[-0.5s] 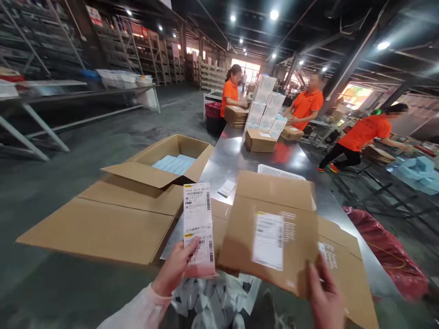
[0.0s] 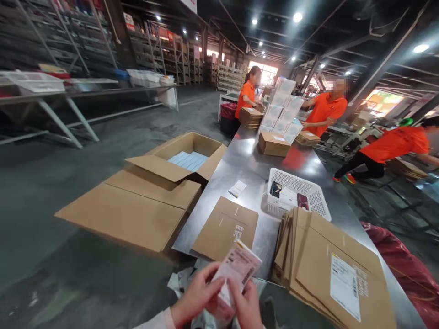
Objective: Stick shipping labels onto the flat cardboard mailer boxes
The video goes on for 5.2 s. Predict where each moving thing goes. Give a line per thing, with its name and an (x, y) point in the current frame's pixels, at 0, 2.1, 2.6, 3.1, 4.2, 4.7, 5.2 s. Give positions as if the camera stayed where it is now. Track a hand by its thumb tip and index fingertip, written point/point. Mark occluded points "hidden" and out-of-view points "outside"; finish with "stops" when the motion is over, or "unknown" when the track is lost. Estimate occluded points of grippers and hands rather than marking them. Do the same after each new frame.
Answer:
strip of shipping labels: (233, 277) (216, 244) (208, 239) (216, 250) (202, 283) (210, 234) (204, 225)
flat cardboard mailer box: (226, 230) (251, 243) (240, 239) (355, 278) (305, 226) (305, 226) hidden
flat cardboard mailer box: hidden (232, 237) (232, 237) (232, 237) (232, 237) (233, 236) (314, 260)
white shipping label: (237, 267) (247, 254) (228, 248) (345, 291) hidden (352, 276) hidden
white shipping label: hidden hidden (214, 217) (226, 234) (222, 236) (224, 237) (314, 269)
white shipping label: hidden hidden hidden hidden (203, 278) (216, 217) (204, 210)
right hand: (228, 280)/(225, 273) (252, 255)/(265, 251) (243, 256)/(261, 248) (351, 292)/(363, 287) (227, 222)/(233, 218) (244, 252)/(248, 252) unknown

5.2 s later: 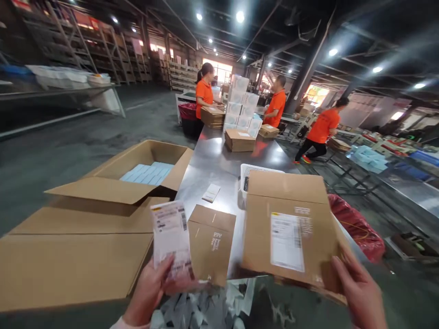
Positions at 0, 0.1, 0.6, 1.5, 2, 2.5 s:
strip of shipping labels: (173, 245) (182, 256) (196, 285) (166, 296) (176, 251) (184, 282)
flat cardboard mailer box: (288, 238) (313, 238) (290, 222) (290, 222) (290, 222) hidden
flat cardboard mailer box: (209, 243) (209, 243) (209, 243) (209, 243) (207, 237) (322, 249)
white shipping label: (288, 248) (312, 249) (306, 249) (306, 249) (306, 249) hidden
white shipping label: (170, 228) (184, 237) (199, 276) (197, 252) (196, 243) (325, 258)
left hand: (175, 250)/(176, 246) (180, 262)/(181, 256) (197, 273)/(200, 273) (160, 299)/(167, 303) (178, 250)/(178, 252) (186, 291)/(187, 289)

